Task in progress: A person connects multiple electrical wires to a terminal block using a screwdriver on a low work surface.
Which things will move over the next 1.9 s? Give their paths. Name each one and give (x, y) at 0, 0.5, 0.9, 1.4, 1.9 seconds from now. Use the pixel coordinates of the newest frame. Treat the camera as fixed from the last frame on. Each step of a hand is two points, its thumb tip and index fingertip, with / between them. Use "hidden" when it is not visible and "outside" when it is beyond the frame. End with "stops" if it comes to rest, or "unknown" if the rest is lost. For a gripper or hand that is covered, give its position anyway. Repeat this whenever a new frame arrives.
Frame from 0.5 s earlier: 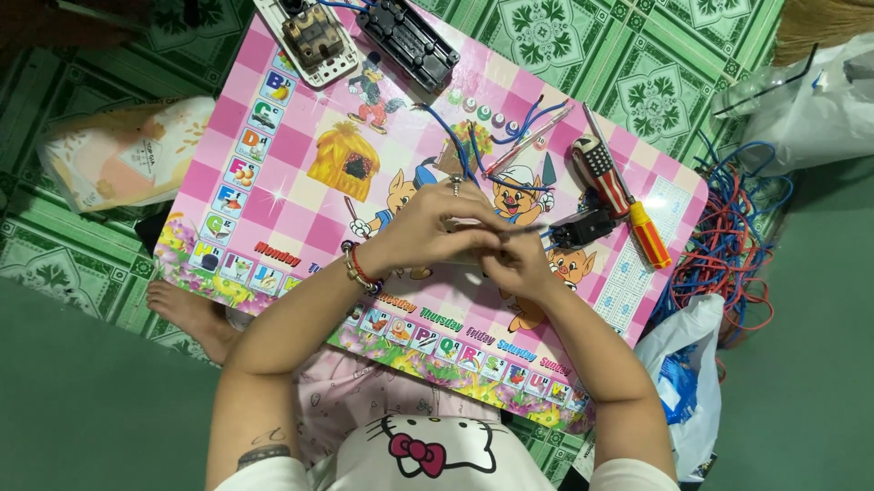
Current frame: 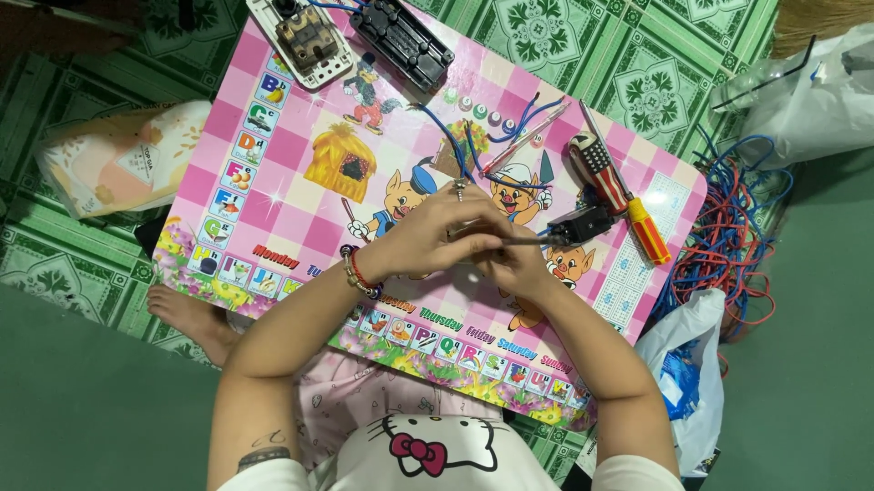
thin flat metal blade tool: (511, 240) (581, 211) (579, 210) (578, 210) (573, 249)
left hand: (497, 241)/(510, 232) (456, 240)/(459, 229) (463, 243)/(457, 238) (470, 242)/(463, 232) (450, 259)/(459, 233)
right hand: (471, 251)/(463, 225) (519, 216)/(513, 217) (517, 213)/(512, 214) (515, 213)/(511, 215) (503, 234)/(500, 233)

